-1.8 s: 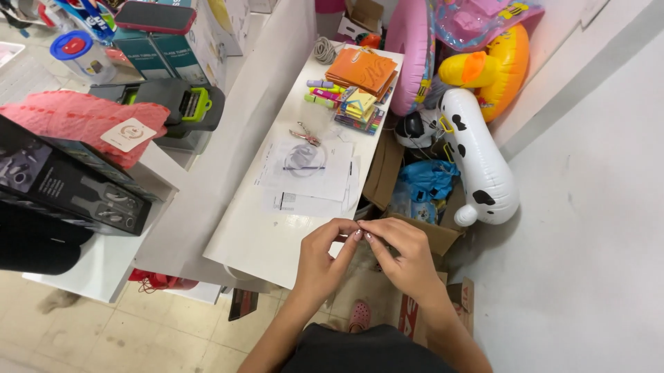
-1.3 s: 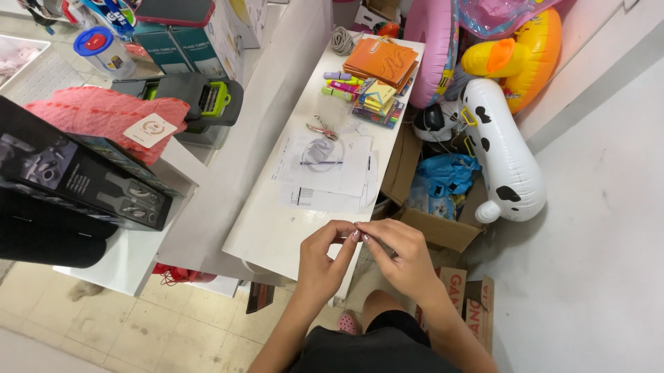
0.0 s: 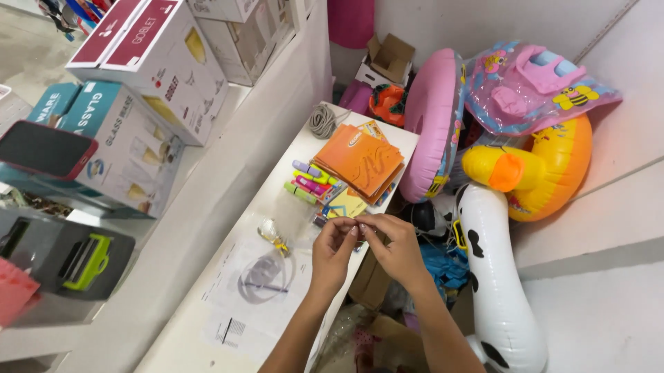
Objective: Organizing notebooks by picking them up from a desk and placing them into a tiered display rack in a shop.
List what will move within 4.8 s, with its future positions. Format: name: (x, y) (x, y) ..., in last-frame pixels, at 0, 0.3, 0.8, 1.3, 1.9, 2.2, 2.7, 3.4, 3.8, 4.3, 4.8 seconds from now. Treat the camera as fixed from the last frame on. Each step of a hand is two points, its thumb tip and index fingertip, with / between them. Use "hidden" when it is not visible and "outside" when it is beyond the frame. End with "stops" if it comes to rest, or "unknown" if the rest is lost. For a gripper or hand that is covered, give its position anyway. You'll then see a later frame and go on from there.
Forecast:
orange Gloria notebook: (359, 159) (359, 159) (359, 159) (356, 156) (356, 154) (359, 155) (347, 175) (264, 262) outside outside outside
left hand: (355, 229)/(355, 222) (372, 179)/(363, 168) (369, 168)/(361, 157) (365, 167)/(349, 154) (355, 157)/(342, 154) (356, 156)/(340, 150) (327, 170)/(312, 158) (229, 282)/(190, 257) outside outside outside
right hand: (363, 224)/(353, 216) (379, 168)/(370, 163) (380, 142)/(375, 137) (366, 143)/(369, 131) (365, 149)/(370, 134) (371, 142)/(377, 128) (366, 157)/(368, 146) (284, 239)/(285, 200) outside/(172, 323) outside outside

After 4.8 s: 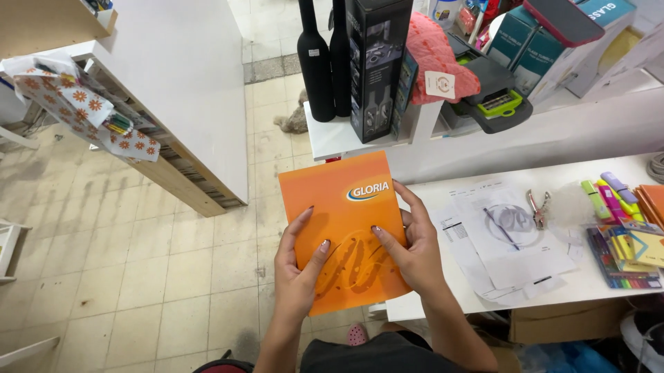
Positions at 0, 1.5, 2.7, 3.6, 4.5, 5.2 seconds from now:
orange Gloria notebook: (344, 232) (212, 222) outside outside outside outside
left hand: (326, 242)/(312, 211) (196, 234)/(185, 208) outside outside outside outside
right hand: (376, 228)/(392, 184) (236, 214)/(254, 171) outside outside outside outside

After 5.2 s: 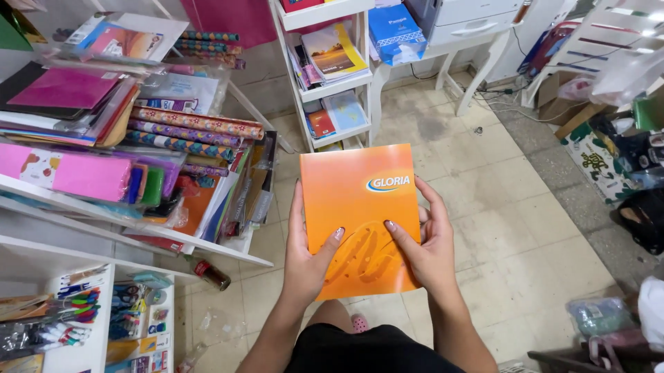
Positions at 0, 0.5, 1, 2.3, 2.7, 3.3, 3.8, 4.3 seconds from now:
orange Gloria notebook: (361, 221) (367, 104) (356, 26) outside outside outside outside outside
left hand: (338, 229)/(299, 181) (350, 104)/(316, 77) (343, 24)/(311, 8) outside outside outside outside outside
right hand: (386, 224)/(415, 177) (388, 112)/(409, 77) (375, 34)/(391, 5) outside outside outside outside outside

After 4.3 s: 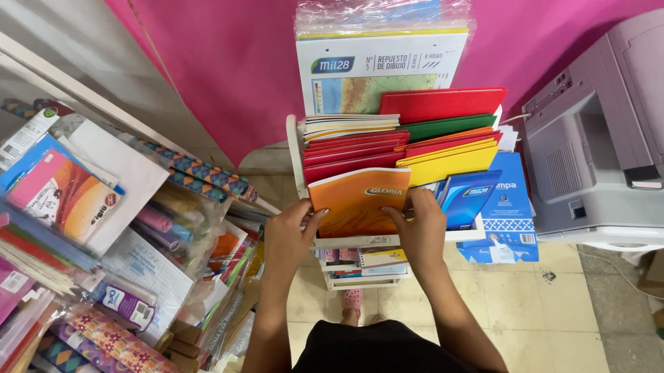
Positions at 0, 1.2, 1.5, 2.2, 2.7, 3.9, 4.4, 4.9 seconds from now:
left hand: (326, 211)/(319, 211) (323, 208)/(309, 211) (316, 216)/(306, 217) (393, 338)/(394, 333) outside outside unknown
right hand: (389, 209)/(399, 198) (385, 210)/(398, 204) (398, 219)/(407, 215) (412, 320)/(415, 316) outside outside outside unknown

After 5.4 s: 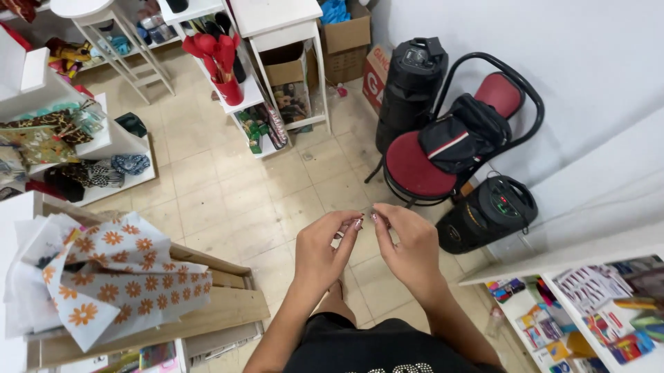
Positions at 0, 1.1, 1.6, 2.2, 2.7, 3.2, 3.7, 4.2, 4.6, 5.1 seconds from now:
left hand: (359, 223)/(362, 214) outside outside outside outside outside outside outside outside outside
right hand: (376, 214)/(372, 209) outside outside outside outside outside outside outside outside outside

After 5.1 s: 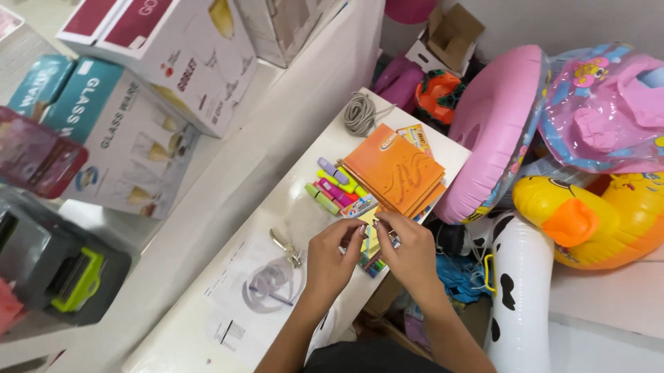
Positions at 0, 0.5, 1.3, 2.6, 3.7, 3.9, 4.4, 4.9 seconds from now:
orange Gloria notebook: (394, 168) (394, 168) (390, 164) (390, 162) (310, 208) (278, 240) (196, 349) outside
left hand: (362, 229)/(367, 226) (396, 166)/(395, 162) (386, 153)/(368, 145) (383, 148)/(348, 136) (293, 231)/(265, 210) (254, 280)/(230, 259) outside outside
right hand: (377, 223)/(376, 215) (412, 164)/(411, 161) (404, 139)/(409, 127) (415, 136)/(423, 114) (334, 193)/(327, 163) (298, 233)/(291, 215) (196, 356)/(186, 334) outside

